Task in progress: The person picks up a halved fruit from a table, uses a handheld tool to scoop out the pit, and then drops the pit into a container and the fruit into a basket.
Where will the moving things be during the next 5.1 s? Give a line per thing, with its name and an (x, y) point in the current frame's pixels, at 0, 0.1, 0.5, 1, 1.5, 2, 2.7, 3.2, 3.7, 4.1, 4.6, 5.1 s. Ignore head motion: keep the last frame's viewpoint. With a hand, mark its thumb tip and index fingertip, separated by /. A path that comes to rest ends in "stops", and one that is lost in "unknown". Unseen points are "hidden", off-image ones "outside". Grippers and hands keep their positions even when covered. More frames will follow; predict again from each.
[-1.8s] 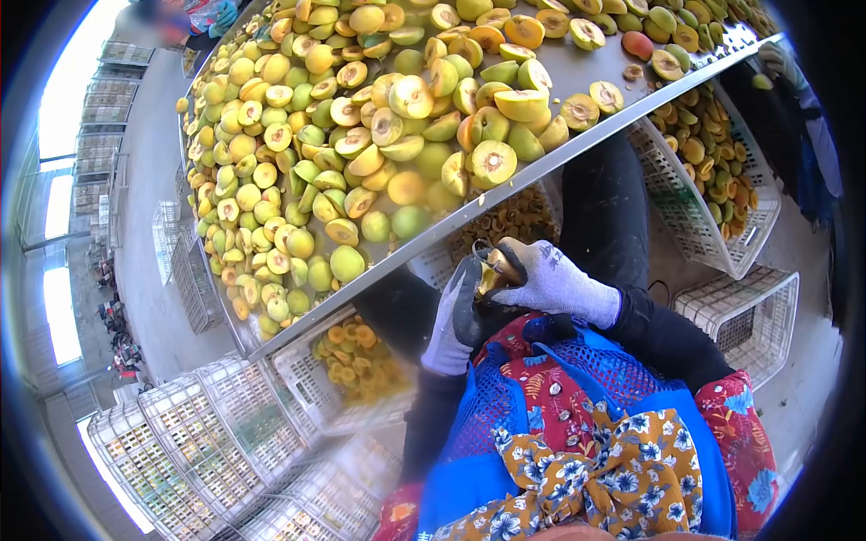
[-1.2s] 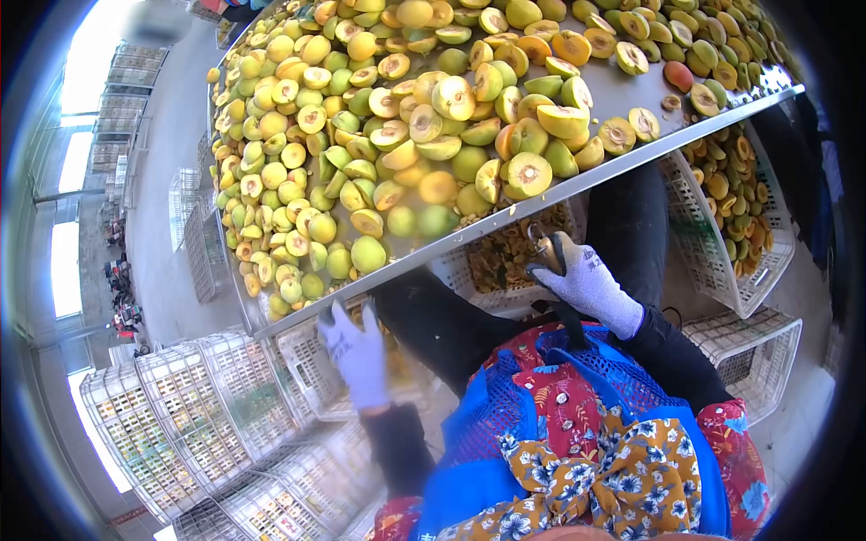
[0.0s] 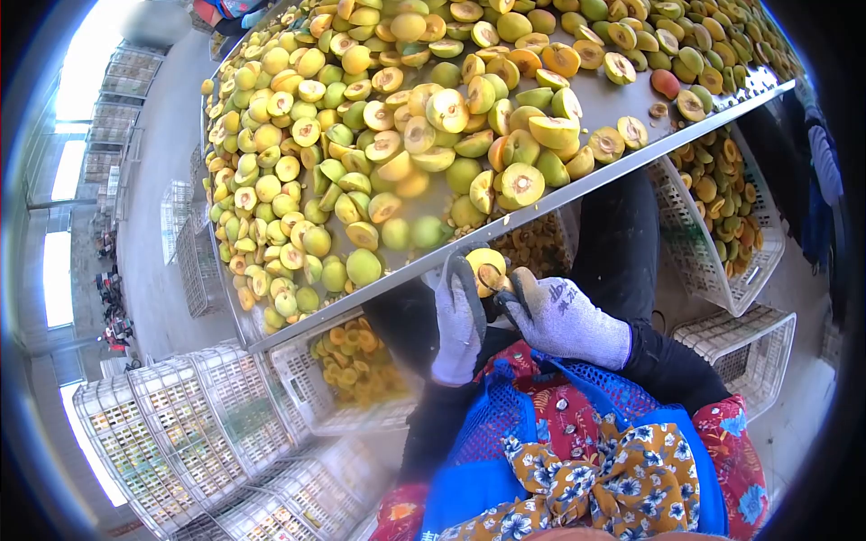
wooden-handled pitting tool: (505, 284) (508, 288) (544, 293) (535, 309) (495, 286) (497, 297) (506, 294) (534, 340) (527, 288) (521, 284) (502, 290) (505, 298)
yellow fruit half: (484, 270) (488, 270) (458, 283) hidden hidden hidden hidden hidden hidden hidden hidden hidden
yellow fruit half: (363, 235) (363, 235) (363, 235) (363, 233) (421, 264) (479, 289) (490, 281) (522, 289) hidden hidden hidden hidden
large green fruit half: (364, 266) (364, 266) (364, 266) (364, 266) (364, 266) (364, 266) (364, 266) (364, 266) (364, 266) (408, 255) (469, 284) (480, 284)
left hand: (456, 261)/(476, 254) (464, 264)/(478, 255) (431, 277)/(447, 268) (369, 235)/(349, 221) (412, 260)/(419, 241) (431, 262)/(479, 262) (454, 255)/(490, 258) (480, 274)/(502, 267) (357, 281)/(324, 280) (382, 267)/(392, 231) (429, 266)/(462, 253) (462, 277)/(464, 268)
right hand: (508, 305)/(521, 291) (501, 316)/(513, 299) (545, 269)/(537, 306) (529, 285)/(530, 318) (505, 306)/(512, 293) (505, 322)/(521, 301) (506, 308)/(516, 311) (530, 313)/(525, 350) (528, 301)/(520, 280) (525, 302)/(530, 282) (508, 313)/(523, 298) (508, 318)/(499, 316)

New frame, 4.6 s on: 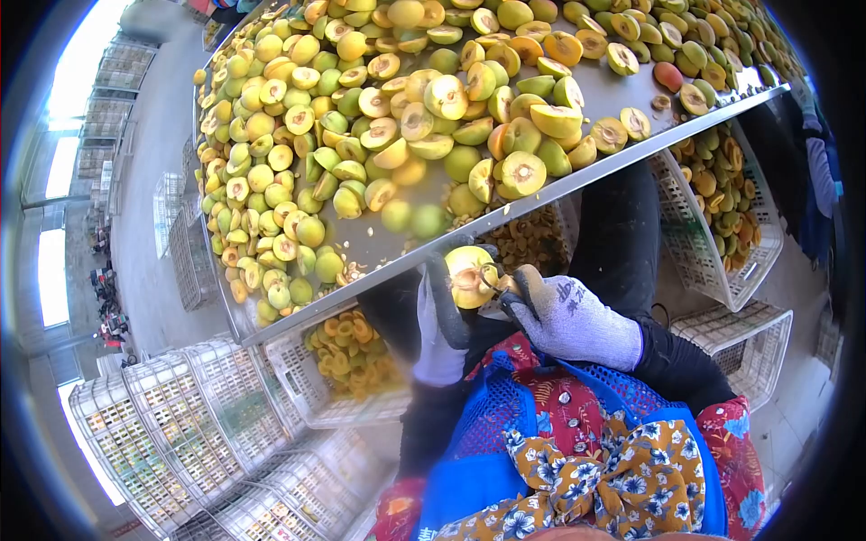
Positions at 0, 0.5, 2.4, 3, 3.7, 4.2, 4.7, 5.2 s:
wooden-handled pitting tool: (503, 283) (506, 291) (556, 283) (552, 287) (506, 279) (513, 276) (525, 272) (524, 282)
large green fruit half: (470, 276) (481, 276) (386, 308) hidden hidden hidden hidden hidden
green fruit half: (429, 220) (429, 220) (429, 220) (418, 209) (485, 265) (491, 262) (501, 264) (502, 273)
left hand: (428, 257)/(462, 244) (462, 269)/(464, 259) (385, 304)/(360, 294) (418, 210)/(414, 197) (448, 252)/(482, 240) (467, 239)/(483, 236) (472, 251)/(497, 239) (465, 254)/(506, 251)
right hand: (510, 307)/(525, 290) (510, 311)/(500, 309) (554, 259)/(538, 288) (540, 273)/(534, 295) (512, 303)/(517, 287) (515, 295)/(519, 290) (531, 297)/(545, 281) (526, 308)/(542, 288)

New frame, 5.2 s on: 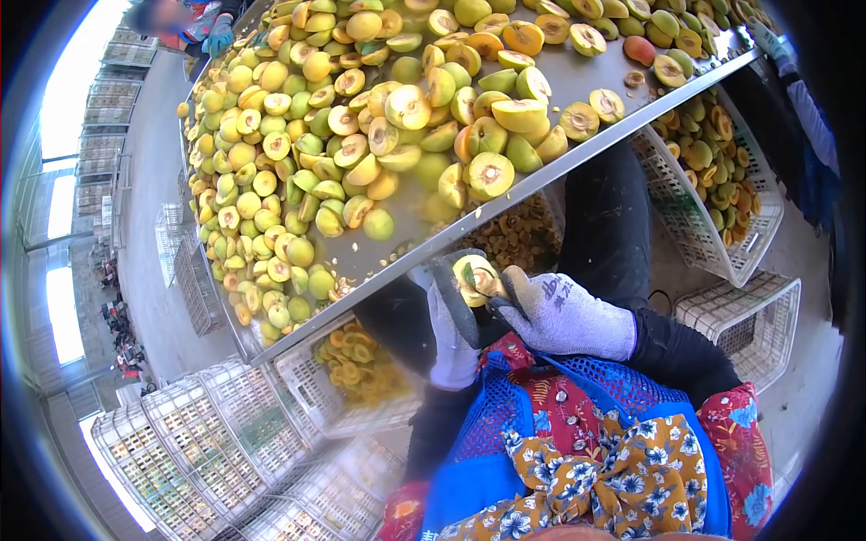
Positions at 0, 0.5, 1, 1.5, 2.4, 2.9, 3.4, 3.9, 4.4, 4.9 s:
wooden-handled pitting tool: (495, 287) (489, 288) (507, 306) (529, 307) (510, 288) (522, 287) (519, 281) (482, 287) (498, 294) (507, 309)
green fruit half: (474, 279) (469, 277) (480, 276) (497, 277) (500, 281) hidden hidden hidden hidden hidden
small yellow-green fruit half: (379, 225) (379, 225) (379, 225) (379, 225) (379, 225) (379, 225) (398, 234) (463, 282) (481, 286) (491, 290)
left hand: (432, 266)/(476, 257) (432, 264)/(465, 255) (453, 259)/(478, 256) (472, 252)/(506, 258) (498, 258)/(507, 267) (347, 313)/(325, 313) (388, 235)/(391, 217) (424, 260)/(464, 252) (445, 269)/(480, 261) (461, 280)/(487, 268)
right hand: (499, 313)/(515, 291) (491, 310)/(506, 290) (497, 296)/(510, 324) (513, 279)/(519, 314) (509, 308)/(529, 294) (510, 273)/(502, 283) (512, 274)/(503, 287) (486, 311)/(499, 286) (500, 318)/(514, 295) (501, 319)/(508, 330)

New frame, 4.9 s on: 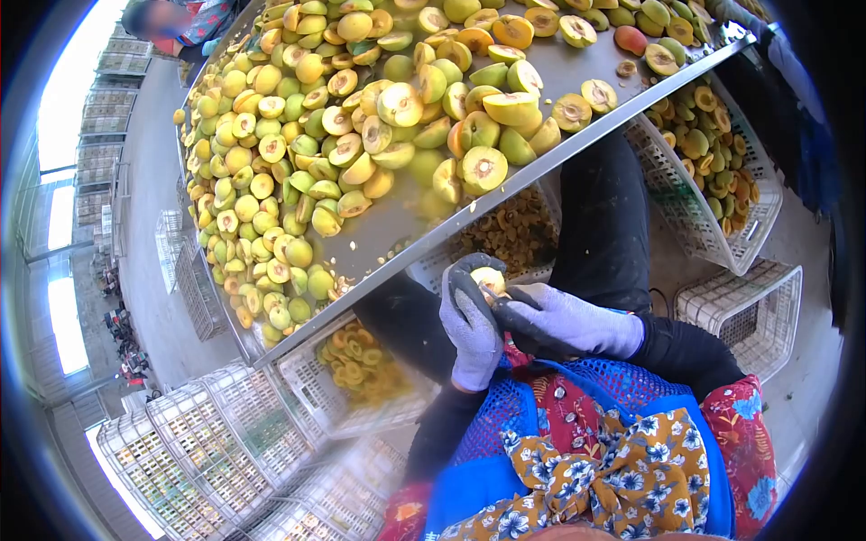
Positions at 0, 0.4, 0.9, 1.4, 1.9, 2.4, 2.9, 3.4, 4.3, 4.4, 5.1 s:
wooden-handled pitting tool: (503, 302) (526, 311) (523, 308) (501, 293) (522, 287) (510, 273) (469, 280) (477, 283) (493, 311) (508, 326) (508, 289)
yellow fruit half: (355, 204) (355, 204) (355, 204) (355, 204) (355, 204) (378, 222) (447, 271) (456, 271) (470, 278) (473, 285) (492, 278)
left hand: (456, 273)/(483, 261) (465, 266)/(505, 264) (475, 258)/(500, 258) (457, 262)/(495, 268) (350, 329)/(335, 320) (378, 222)/(364, 211) (410, 261)/(441, 246) (427, 272)/(449, 248) (439, 269)/(471, 258) (442, 272)/(478, 261) (509, 273)/(500, 261)
right hand: (498, 311)/(505, 323) (513, 284)/(514, 321) (509, 280)/(513, 317) (495, 306)/(510, 312) (508, 267)/(501, 285) (504, 280)/(508, 288) (473, 304)/(485, 279) (480, 312)/(481, 288) (481, 301)/(491, 333) (487, 296)/(497, 335) (503, 312)/(521, 296)

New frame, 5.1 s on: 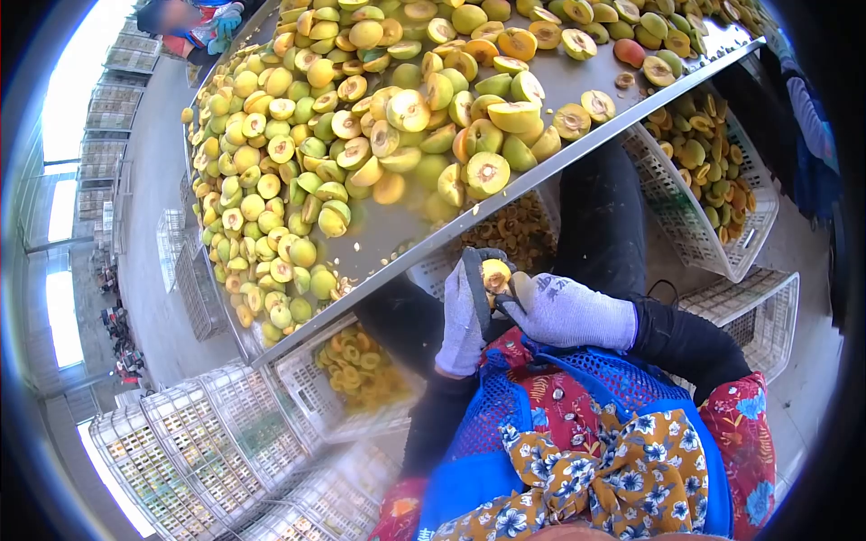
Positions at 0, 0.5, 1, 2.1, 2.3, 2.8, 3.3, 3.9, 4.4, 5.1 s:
wooden-handled pitting tool: (509, 288) (504, 256) (519, 281) (475, 275) (493, 295) (503, 285) (510, 260) (524, 281) (473, 282) (492, 287)
yellow fruit half: (494, 276) (405, 344) hidden hidden hidden hidden hidden hidden hidden hidden
yellow fruit half: (387, 188) (387, 188) (395, 188) (454, 250) (460, 249) (482, 261) (395, 321) hidden hidden hidden
yellow-green fruit half: (333, 220) (333, 220) (333, 220) (333, 220) (333, 220) (333, 220) (333, 220) (361, 232) (455, 277) (479, 278)
left hand: (511, 271)/(502, 260) (398, 330)/(391, 323) (394, 189)/(381, 184) (432, 247)/(448, 240) (438, 253)/(455, 239) (491, 262)/(488, 240) (394, 323)/(373, 308) (353, 236)/(354, 223) (417, 250)/(454, 251) (463, 262)/(458, 254)
right hand: (504, 310)/(521, 295) (499, 277)/(509, 263) (504, 268)/(515, 293) (476, 302)/(485, 286) (482, 280)/(488, 311) (497, 277)/(509, 310) (508, 273)/(512, 279) (513, 259)/(500, 280) (483, 305)/(495, 284) (499, 311)/(510, 293)

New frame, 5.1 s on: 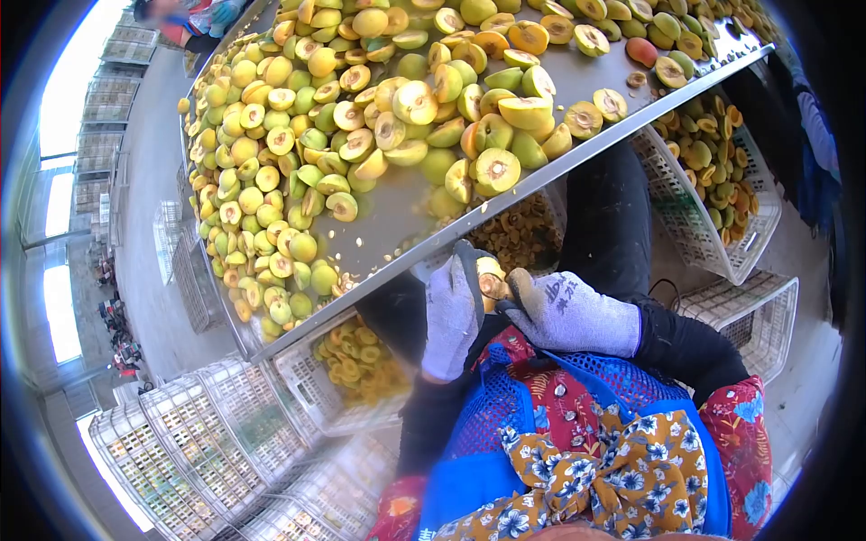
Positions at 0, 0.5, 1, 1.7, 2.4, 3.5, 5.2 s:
wooden-handled pitting tool: (502, 289) (529, 301) (538, 278) (532, 275) (501, 276) (517, 287) (524, 294)
yellow-green fruit half: (489, 280) (499, 268) (415, 311) hidden hidden hidden hidden
pale yellow fruit half: (341, 206) (341, 206) (341, 206) (392, 220) (483, 269) (502, 269) (507, 287)
left hand: (473, 264)/(467, 254) (473, 256)/(495, 252) (401, 302)/(394, 286) (397, 211)/(387, 207) (453, 250)/(482, 245) (477, 260)/(493, 254) (502, 268)/(504, 261)
right hand: (509, 314)/(520, 295) (518, 273)/(519, 311) (534, 253)/(519, 284) (521, 254)/(508, 264) (505, 300)/(521, 281) (515, 299)/(523, 317) (525, 315)/(536, 305)

